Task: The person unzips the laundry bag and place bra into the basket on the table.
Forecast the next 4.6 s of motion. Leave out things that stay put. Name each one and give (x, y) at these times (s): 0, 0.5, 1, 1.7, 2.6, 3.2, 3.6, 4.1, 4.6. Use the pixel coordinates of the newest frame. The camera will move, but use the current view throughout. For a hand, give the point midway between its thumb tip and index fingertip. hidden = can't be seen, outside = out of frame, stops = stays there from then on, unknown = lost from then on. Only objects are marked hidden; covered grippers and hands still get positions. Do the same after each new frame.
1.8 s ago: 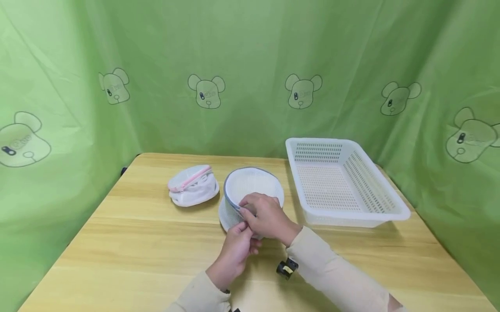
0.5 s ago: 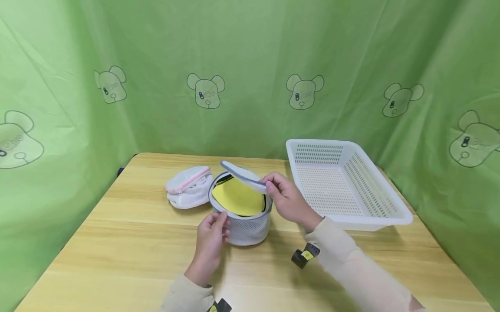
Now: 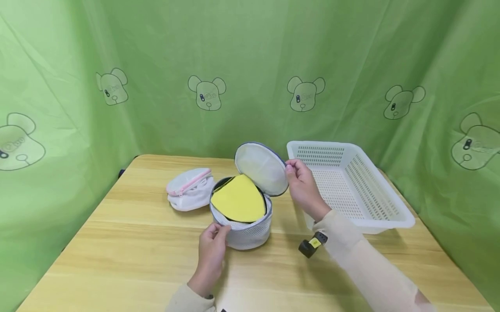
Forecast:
white mesh laundry bag with gray-blue zipper: (243, 217) (244, 218) (243, 218) (241, 220) (244, 232) (241, 225) (241, 226) stops
yellow bra with black straps: (239, 199) (239, 199) (239, 199) (235, 201) (229, 207) (230, 196) (230, 198) (225, 199) (226, 196)
right hand: (297, 166) (308, 162) (293, 163) (260, 192) (248, 201) (245, 209) (244, 208) (238, 206) (239, 202)

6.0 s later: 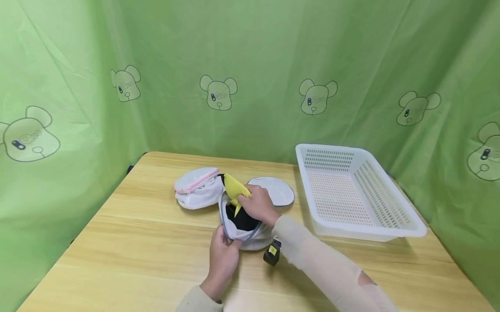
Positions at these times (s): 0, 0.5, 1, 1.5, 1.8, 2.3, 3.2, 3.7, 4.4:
yellow bra with black straps: (236, 191) (239, 184) (243, 180) (244, 177) (244, 176) (246, 172) (253, 166) (260, 161) (274, 156)
right hand: (252, 197) (256, 190) (258, 185) (261, 182) (261, 180) (265, 175) (272, 165) (281, 160) (295, 153)

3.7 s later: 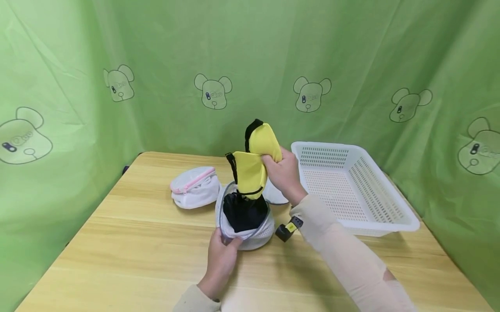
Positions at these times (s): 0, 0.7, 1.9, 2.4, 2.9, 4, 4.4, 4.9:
yellow bra with black straps: (255, 159) (269, 154) (295, 141) (308, 140) (321, 136) (339, 138) (342, 140) (345, 145)
right hand: (277, 158) (290, 151) (315, 138) (326, 137) (340, 134) (359, 136) (363, 138) (365, 141)

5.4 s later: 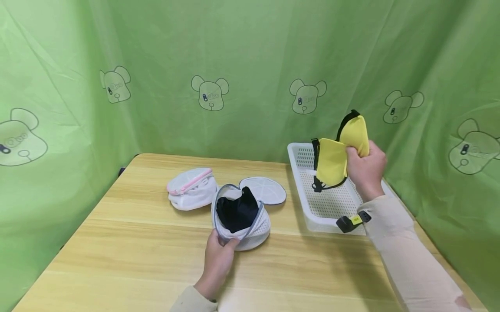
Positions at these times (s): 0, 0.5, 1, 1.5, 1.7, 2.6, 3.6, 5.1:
yellow bra with black straps: (341, 151) (339, 158) (335, 164) (331, 170) (330, 173) (330, 190) (333, 202) (333, 202)
right hand: (361, 148) (359, 155) (355, 159) (352, 165) (351, 168) (349, 171) (340, 171) (301, 177)

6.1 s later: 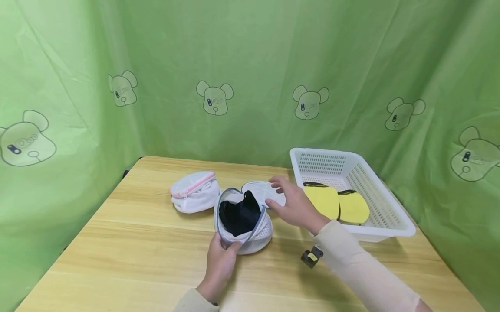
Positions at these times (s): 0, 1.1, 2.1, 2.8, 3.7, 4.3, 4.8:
black bra: (240, 215) (240, 215) (240, 215) (231, 219) (228, 221) (230, 220) (232, 218)
right hand: (280, 190) (263, 196) (250, 209) (242, 218) (243, 226) (248, 221) (251, 217)

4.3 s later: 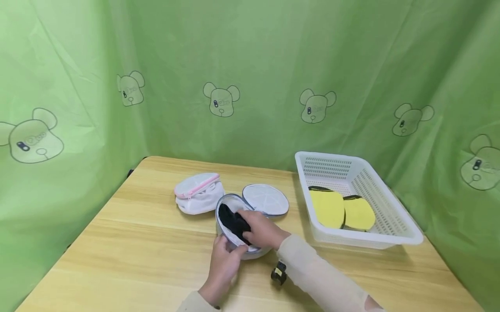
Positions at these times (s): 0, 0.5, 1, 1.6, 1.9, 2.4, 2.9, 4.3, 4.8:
black bra: (234, 223) (236, 220) (237, 217) (238, 213) (239, 210) (240, 204) (241, 201) (247, 189) (254, 183)
right hand: (252, 224) (255, 220) (257, 215) (260, 210) (261, 207) (261, 203) (262, 198) (271, 189) (277, 183)

